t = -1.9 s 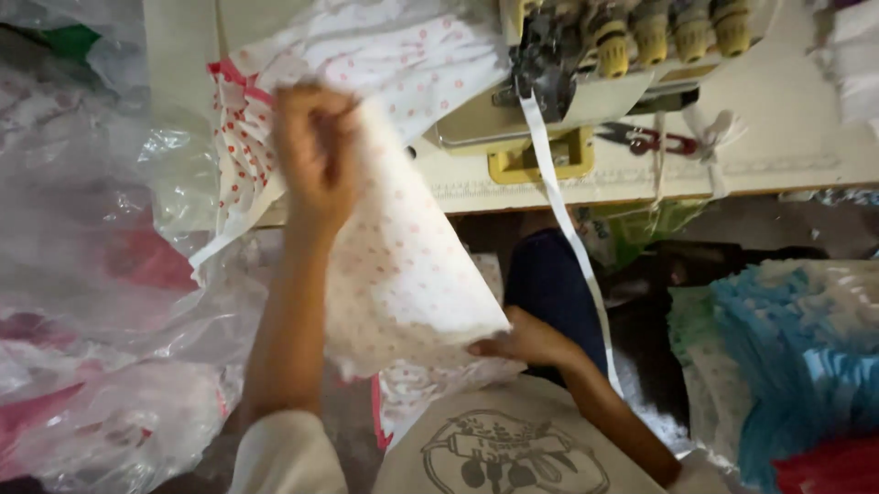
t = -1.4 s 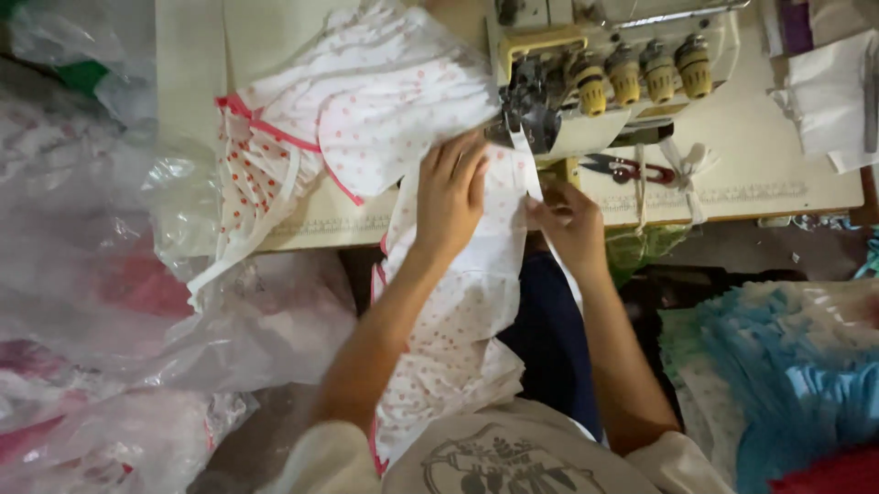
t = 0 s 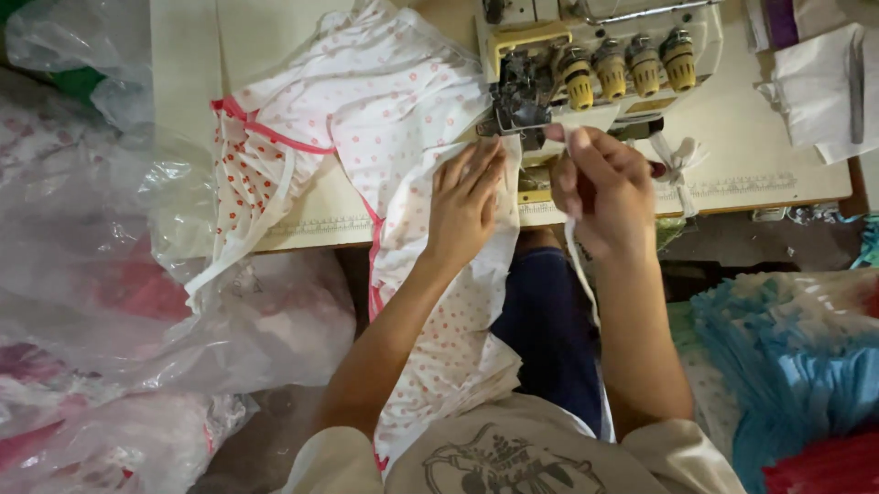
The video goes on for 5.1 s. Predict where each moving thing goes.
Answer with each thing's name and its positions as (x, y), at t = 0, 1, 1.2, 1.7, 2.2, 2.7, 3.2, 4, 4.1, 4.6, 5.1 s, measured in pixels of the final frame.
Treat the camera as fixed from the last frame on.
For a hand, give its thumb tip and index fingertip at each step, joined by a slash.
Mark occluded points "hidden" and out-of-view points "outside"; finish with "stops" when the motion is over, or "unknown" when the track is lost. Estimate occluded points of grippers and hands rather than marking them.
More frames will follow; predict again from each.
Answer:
white elastic strip: (569, 206) (514, 211) (524, 229) (522, 200) (523, 203) (517, 197) (524, 214) (520, 180) (524, 183) (543, 201) (543, 201)
white floral fabric piece with pink trim: (450, 254) (450, 220) (452, 228) (434, 194) (421, 155) (434, 172) (444, 195) (405, 102) (411, 100) (393, 104) (393, 104)
white floral fabric piece with pink trim: hidden hidden (452, 309) (452, 309) (452, 309) (452, 309) (452, 309) (452, 309) (452, 309) (417, 337) (427, 328)
red-flowered fabric piece with pink trim: (251, 178) (251, 178) (251, 178) (251, 178) (251, 178) (251, 178) (251, 178) (251, 178) (267, 179) (248, 213) (248, 213)
left hand: (496, 182)/(506, 153) (395, 275)/(379, 290) (366, 311)/(357, 328) (310, 229)/(306, 244) (254, 145)/(248, 132) (409, 258)/(400, 250) (359, 268)/(352, 286) (341, 124)/(313, 112) (397, 131)/(362, 105) (399, 259)/(384, 260) (408, 267)/(365, 249)
right hand: (563, 147)/(559, 164) (518, 307)/(513, 313) (529, 346)/(534, 358) (527, 263)/(525, 250) (527, 256)/(520, 256) (510, 253)/(507, 247) (531, 296)/(530, 288) (524, 218)/(530, 212) (525, 237)/(539, 220) outside (475, 392)/(464, 363)

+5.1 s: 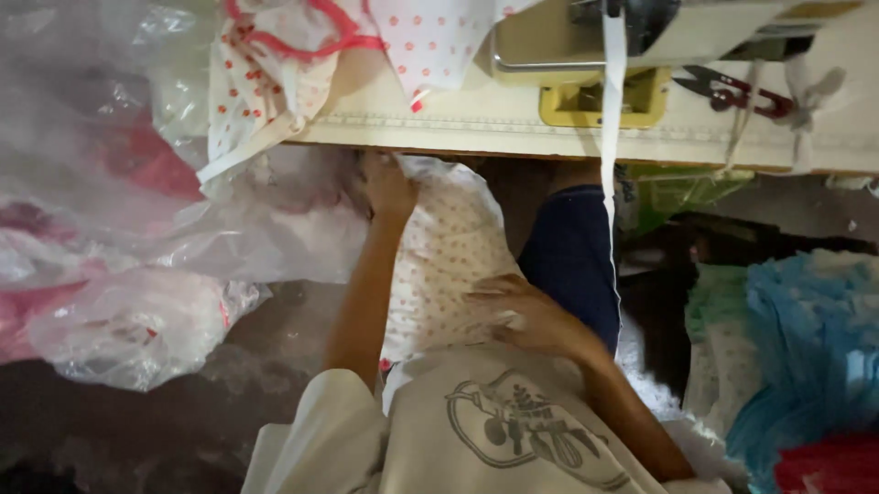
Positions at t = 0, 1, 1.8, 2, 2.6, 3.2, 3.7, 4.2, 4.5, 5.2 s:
white elastic strip: (610, 123) (610, 123) (607, 130) (662, 105) (574, 174) (595, 163) (614, 111) (598, 163) (589, 118) (612, 116)
white floral fabric piece with pink trim: (446, 261) (465, 265) (509, 178) (495, 191) (509, 158) (494, 166) (474, 94) (480, 51) (476, 67) (498, 85)
left hand: (429, 182)/(384, 154) (487, 182)/(485, 181) (573, 37)/(584, 25) (582, 82)/(604, 52) (447, 132)/(431, 131) (376, 211)/(362, 235) (319, 71)/(313, 89) (294, 66)/(272, 37) (442, 182)/(419, 157) (369, 139)/(359, 152)
right hand: (485, 332)/(478, 299) (514, 257)/(511, 230) (599, 182)/(612, 166) (666, 103)/(690, 127) (554, 303)/(544, 291) (570, 291)/(564, 298) (592, 181)/(591, 163) (568, 285)/(552, 288) (563, 196)/(582, 173) (585, 203)/(582, 193)

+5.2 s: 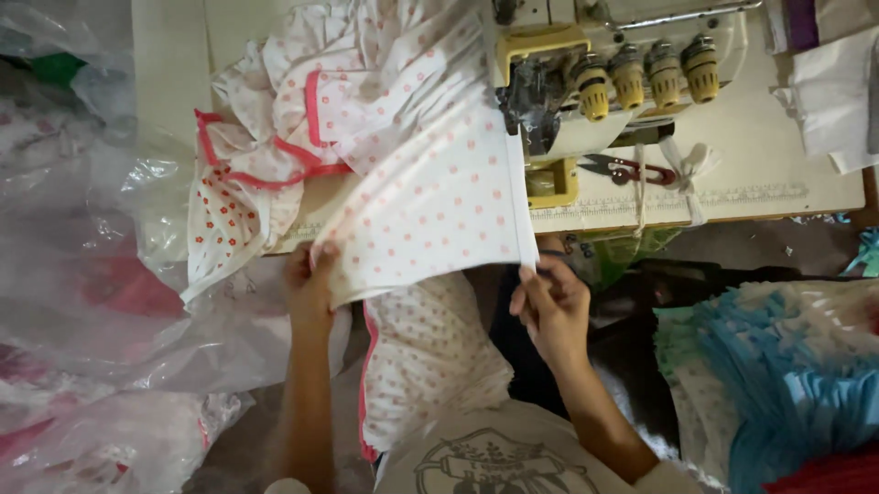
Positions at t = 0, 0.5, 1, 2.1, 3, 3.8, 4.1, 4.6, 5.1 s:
white elastic strip: (522, 206) (521, 178) (549, 231) (541, 209) (519, 222) (523, 232) (522, 216) (515, 164) (522, 204)
white floral fabric piece with pink trim: (426, 199) (381, 123) (405, 106) (405, 106) (405, 106) (405, 106) (405, 106) hidden hidden
white floral fabric piece with pink trim: (429, 357) (429, 357) (429, 357) (424, 250) (444, 252) (449, 231) (428, 229) (397, 162) (417, 164)
left hand: (336, 241)/(329, 253) (290, 138)/(278, 144) (409, 226)/(393, 211) (413, 145)/(425, 122) (500, 171)/(502, 135) (371, 319)/(362, 324) (321, 272)/(318, 274) (265, 148)/(261, 155) (411, 268)/(387, 243)
right hand: (526, 271)/(522, 263) (523, 210)/(515, 208) (587, 357)/(583, 361) (480, 364)/(483, 365) (522, 305)/(504, 302) (528, 339)/(522, 331) (530, 299)/(527, 280) (517, 194)/(521, 179) (532, 279)/(542, 258)

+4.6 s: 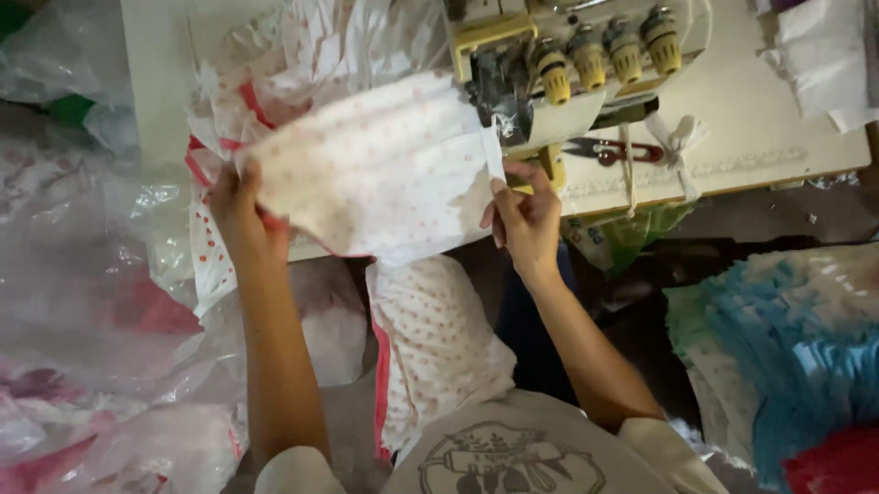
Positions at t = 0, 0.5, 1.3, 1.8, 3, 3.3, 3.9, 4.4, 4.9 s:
white elastic strip: (494, 162) (513, 200) (504, 192) (489, 167) (515, 227) (521, 220) (521, 220) (551, 201) (509, 223)
white floral fabric piece with pink trim: (378, 172) (409, 169) (413, 197) (365, 130) (366, 159) stops
white floral fabric piece with pink trim: (437, 343) (437, 343) (437, 343) (437, 343) (434, 345) (437, 347) (424, 245) (421, 249) (429, 241)
left hand: (250, 170)/(247, 177) (410, 273)/(385, 250) (323, 247)/(318, 263) (270, 130)/(258, 138) (452, 258)/(450, 253) (449, 256)/(449, 252) (416, 123)/(429, 124) (475, 177)/(481, 156) (436, 198)/(437, 181)
right hand: (499, 192)/(502, 177) (529, 275)/(538, 253) (519, 259)/(508, 252) (500, 204)/(490, 197) (558, 330)/(550, 321) (478, 300)/(485, 273) (485, 347)/(483, 323) (545, 160)/(549, 189) (528, 323)/(515, 324)

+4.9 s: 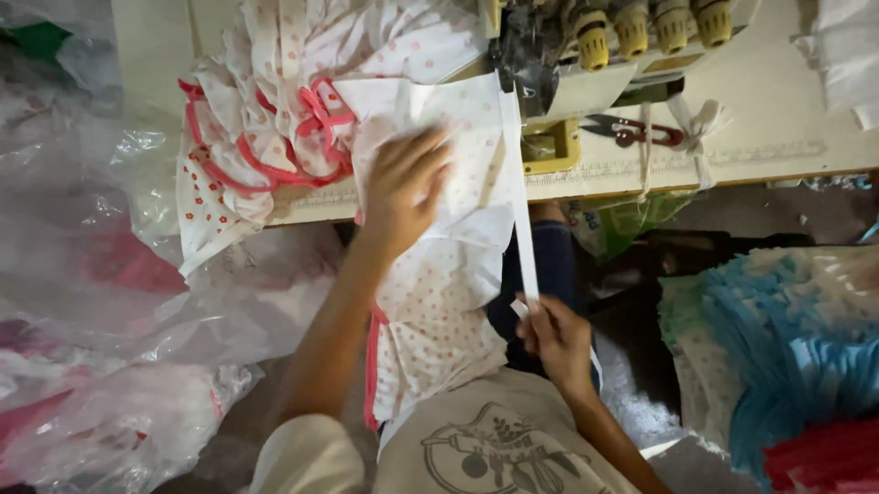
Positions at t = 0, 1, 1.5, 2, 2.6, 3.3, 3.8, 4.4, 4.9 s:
white elastic strip: (519, 199) (524, 188) (517, 120) (519, 185) (512, 177) (509, 129) (539, 199) (515, 189) (515, 189)
white floral fabric piece with pink trim: (437, 213) (432, 202) (389, 140) (399, 143) (434, 188) (363, 86) (347, 62) stops
white floral fabric piece with pink trim: hidden (428, 320) (428, 320) (428, 320) (428, 320) (428, 320) (428, 320) (425, 312) (365, 252)
left hand: (448, 167)/(451, 148) (312, 254)/(308, 263) (250, 125)/(241, 127) (390, 244)/(362, 216) (330, 263)/(326, 276) (276, 103)/(269, 123) (377, 167)/(359, 151) (452, 250)/(462, 246) (332, 111)/(339, 106)
right hand: (530, 303)/(516, 304) (528, 285)/(526, 265) (512, 164)/(511, 149) (530, 274)/(533, 251) (528, 276)/(522, 272) (517, 174)/(509, 174) (591, 339)/(590, 345) (600, 307)/(598, 298) (463, 347)/(470, 340)

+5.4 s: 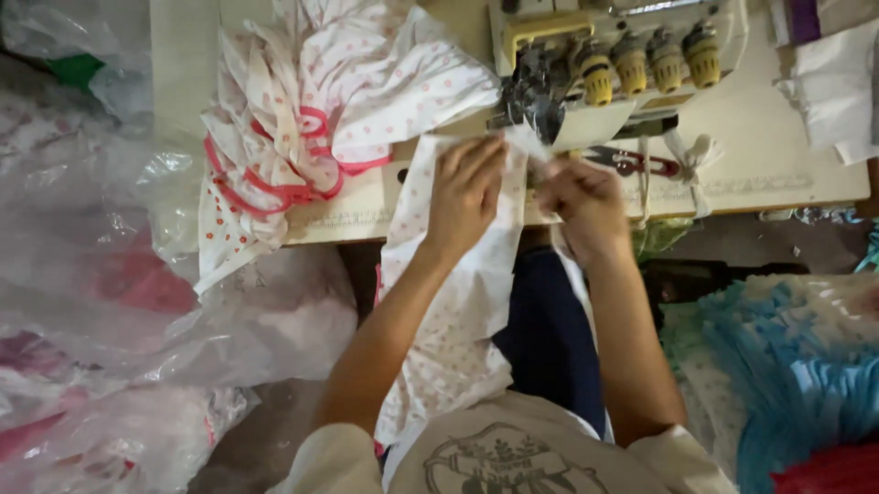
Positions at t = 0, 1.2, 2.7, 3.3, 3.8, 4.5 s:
white elastic strip: (547, 172) (531, 215) (528, 190) (532, 175) (529, 131) (551, 228)
white floral fabric piece with pink trim: (453, 254) (461, 211) (436, 179) (436, 189) (395, 124) (365, 147)
left hand: (502, 163)/(512, 145) (376, 295)/(366, 305) (392, 264)/(380, 263) (328, 223)/(326, 235) (310, 132)/(309, 146) (407, 235)/(413, 237)
right hand: (552, 173)/(543, 168) (531, 327)/(523, 316) (523, 266)/(516, 264) (535, 254)/(538, 244) (526, 176)/(531, 171) (597, 340)/(590, 348)

